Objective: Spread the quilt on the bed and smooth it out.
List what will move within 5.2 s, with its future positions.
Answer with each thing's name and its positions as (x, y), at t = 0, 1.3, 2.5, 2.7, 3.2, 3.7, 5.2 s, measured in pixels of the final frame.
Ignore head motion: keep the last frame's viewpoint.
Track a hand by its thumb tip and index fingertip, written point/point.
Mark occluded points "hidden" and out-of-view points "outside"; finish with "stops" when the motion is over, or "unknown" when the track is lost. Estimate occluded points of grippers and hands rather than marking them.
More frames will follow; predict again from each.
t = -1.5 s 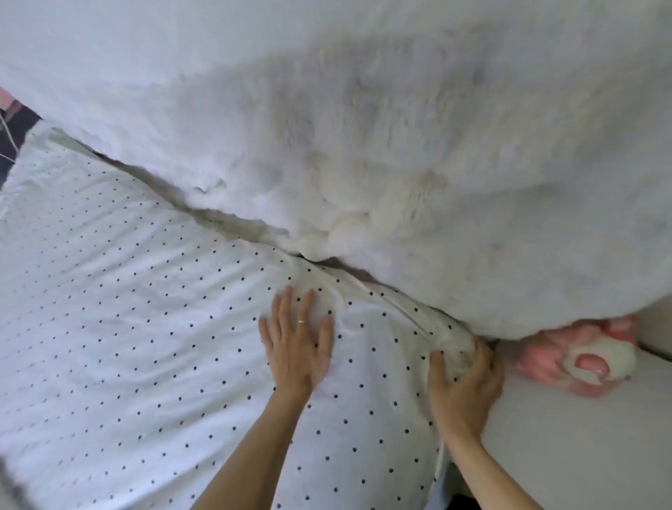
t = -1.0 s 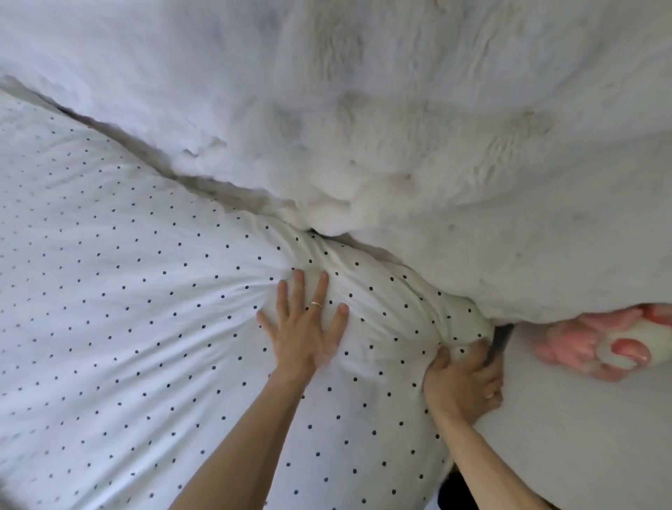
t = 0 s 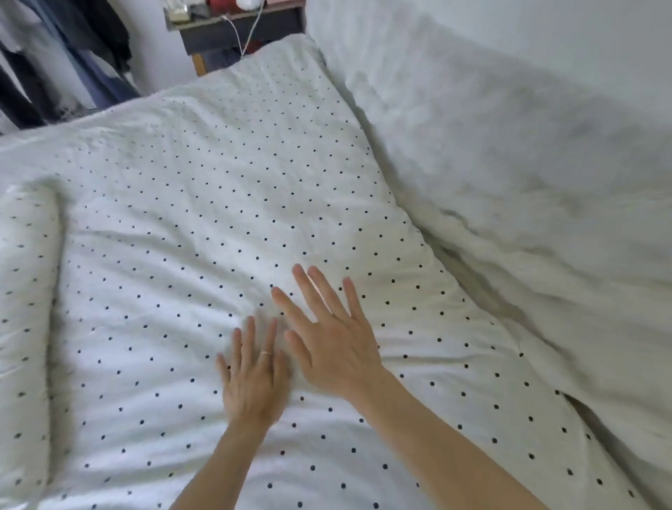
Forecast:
white polka-dot quilt with lilac underside: (231, 273) outside (270, 467) outside hidden hidden (35, 328)
white polka-dot pillow: (21, 336) (21, 336) (21, 336) (21, 336) (21, 336) (21, 336) outside
left hand: (278, 350)/(272, 318) outside outside outside unknown
right hand: (290, 326)/(274, 288) outside outside outside unknown

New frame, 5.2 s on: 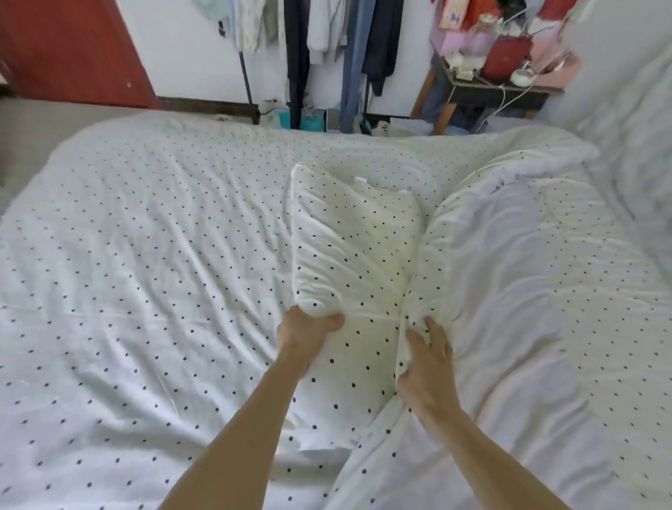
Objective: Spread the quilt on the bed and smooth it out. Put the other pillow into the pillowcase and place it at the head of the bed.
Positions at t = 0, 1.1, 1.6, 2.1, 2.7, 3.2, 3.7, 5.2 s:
white polka-dot pillow: (352, 300) outside outside outside (642, 337) (591, 310) (580, 297) outside
right hand: (413, 370)/(409, 331) outside outside outside outside outside outside outside

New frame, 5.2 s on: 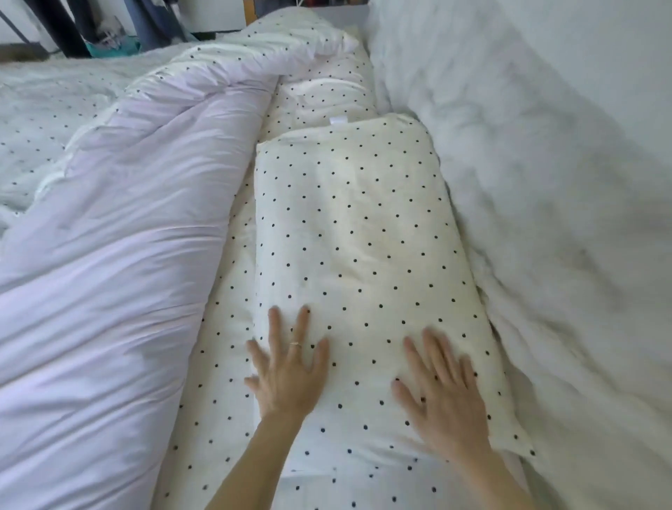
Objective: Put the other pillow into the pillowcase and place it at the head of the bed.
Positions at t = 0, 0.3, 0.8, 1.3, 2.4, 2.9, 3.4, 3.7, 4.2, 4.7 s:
white polka-dot quilt with lilac underside: (94, 231) (94, 231) (94, 231) (94, 231) outside outside outside (72, 471) (292, 361) (307, 360)
white polka-dot pillow: (362, 273) (364, 274) (376, 268) stops
left hand: (325, 336)/(300, 305) (288, 394)/(254, 399) (291, 505)/(299, 441) outside outside unknown
right hand: (397, 377)/(410, 333) (455, 386)/(492, 364) (418, 447)/(472, 407) outside/(143, 478) outside unknown

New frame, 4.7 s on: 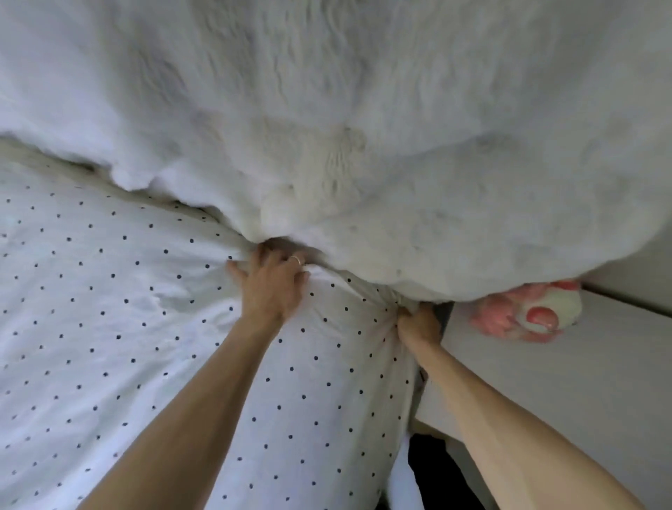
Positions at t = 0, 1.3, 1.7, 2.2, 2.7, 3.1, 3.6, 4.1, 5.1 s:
white polka-dot quilt with lilac underside: (147, 347) outside outside outside outside outside outside outside outside
left hand: (301, 269)/(298, 264) outside outside outside outside outside outside outside outside
right hand: (406, 310)/(409, 306) outside outside outside outside (50, 171)/(35, 159) (14, 159)/outside (17, 167)/(19, 169) (11, 222)/(12, 205)

